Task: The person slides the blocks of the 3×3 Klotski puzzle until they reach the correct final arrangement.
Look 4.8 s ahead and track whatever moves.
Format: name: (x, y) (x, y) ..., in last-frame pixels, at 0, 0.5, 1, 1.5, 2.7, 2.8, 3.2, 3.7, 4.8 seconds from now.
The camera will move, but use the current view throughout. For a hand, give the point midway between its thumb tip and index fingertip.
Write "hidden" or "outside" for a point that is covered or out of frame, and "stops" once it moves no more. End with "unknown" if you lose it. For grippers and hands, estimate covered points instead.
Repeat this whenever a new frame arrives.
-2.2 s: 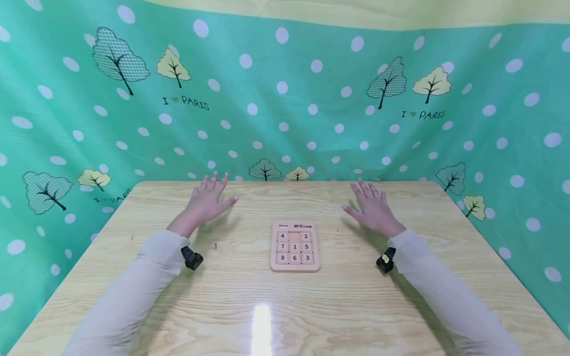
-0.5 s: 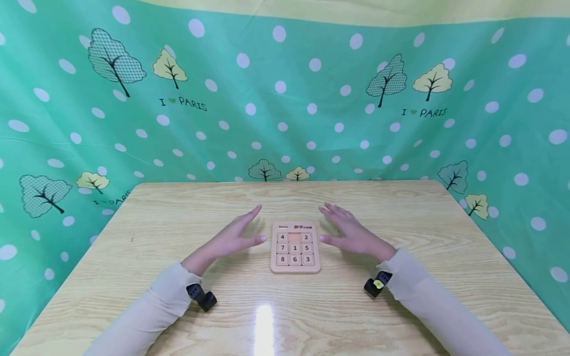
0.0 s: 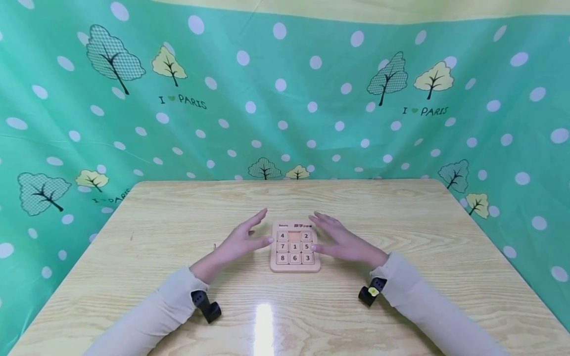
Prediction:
left hand: (266, 224) (272, 232) (275, 235) (277, 234) (275, 240) stops
right hand: (309, 232) (301, 238) (297, 243) (295, 244) (293, 243) (293, 243) stops

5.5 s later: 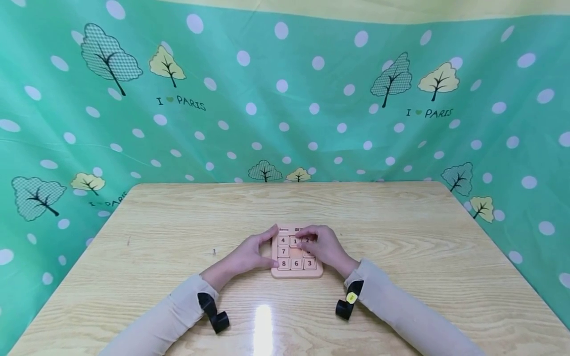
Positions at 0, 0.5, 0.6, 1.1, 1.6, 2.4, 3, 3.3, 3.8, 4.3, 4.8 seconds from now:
wooden tile numbered 5: (308, 251) (308, 251) (308, 251) (308, 251) (308, 252) (305, 252) (306, 252) (305, 252) (299, 251) stops
right hand: (293, 243) (294, 242) (296, 243) (307, 250) (310, 254) (304, 254) (306, 254) (308, 254) (301, 255) (298, 255) (300, 250)

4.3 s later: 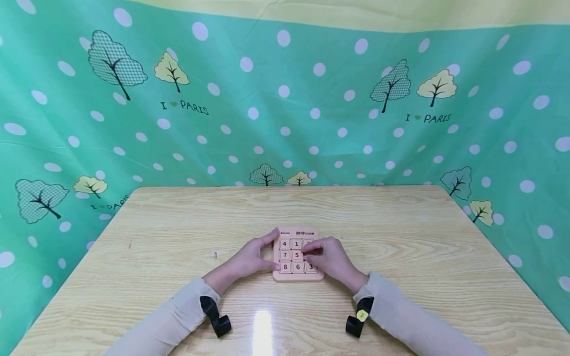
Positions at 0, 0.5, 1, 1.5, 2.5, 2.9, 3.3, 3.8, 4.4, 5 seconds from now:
wooden tile numbered 2: (308, 241) (308, 241) (308, 241) (308, 243) (310, 255) stops
right hand: (299, 258) (301, 253) (309, 244) (307, 246) (309, 257) (303, 252) (293, 245) stops

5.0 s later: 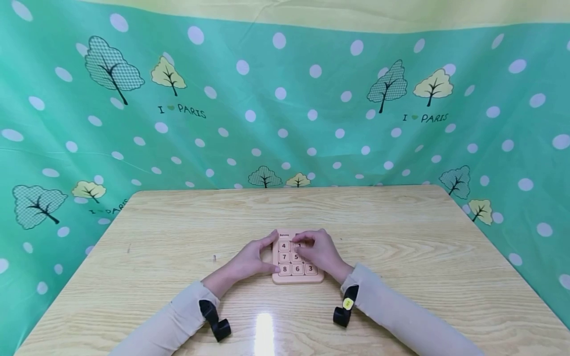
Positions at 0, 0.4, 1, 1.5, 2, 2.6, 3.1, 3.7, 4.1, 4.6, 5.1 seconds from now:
wooden tile numbered 4: (284, 246) (284, 246) (284, 246) (284, 246) (284, 246) (283, 246) (287, 246) (295, 245) stops
right hand: (290, 247) (296, 247) (298, 246) (279, 246) (275, 246) (274, 246) (277, 246) (286, 247) (286, 247) (281, 256) (282, 258)

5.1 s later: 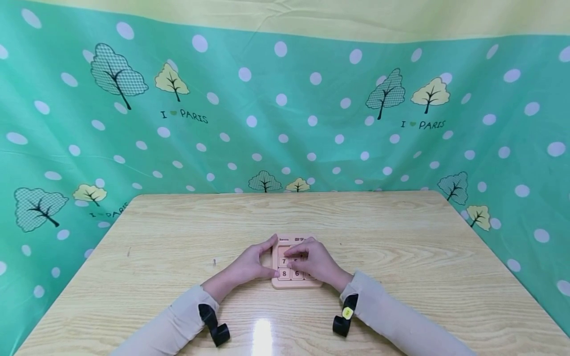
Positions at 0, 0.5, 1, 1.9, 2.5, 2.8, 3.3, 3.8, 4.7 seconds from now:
wooden tile numbered 8: (284, 273) (284, 273) (284, 273) (284, 273) (284, 273) (284, 273) (284, 267) (284, 262) (284, 261)
right hand: (282, 262) (282, 256) (282, 252) (284, 252) (285, 273) (284, 276) (283, 268) (282, 263) (293, 271)

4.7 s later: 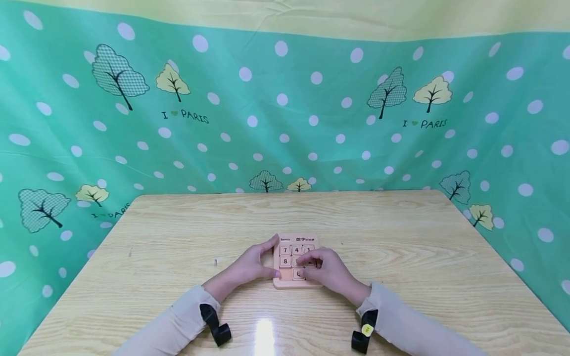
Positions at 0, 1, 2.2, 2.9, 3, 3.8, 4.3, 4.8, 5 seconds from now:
wooden tile numbered 6: (298, 274) (298, 273) (286, 274) stops
wooden tile numbered 3: (311, 273) (311, 273) (311, 273) (311, 273) (311, 273) (311, 273) (310, 274) (302, 273) (299, 274)
right hand: (294, 271) (301, 276) (288, 277) (289, 277) (293, 277) (314, 275) (312, 277) (304, 277) (301, 277)

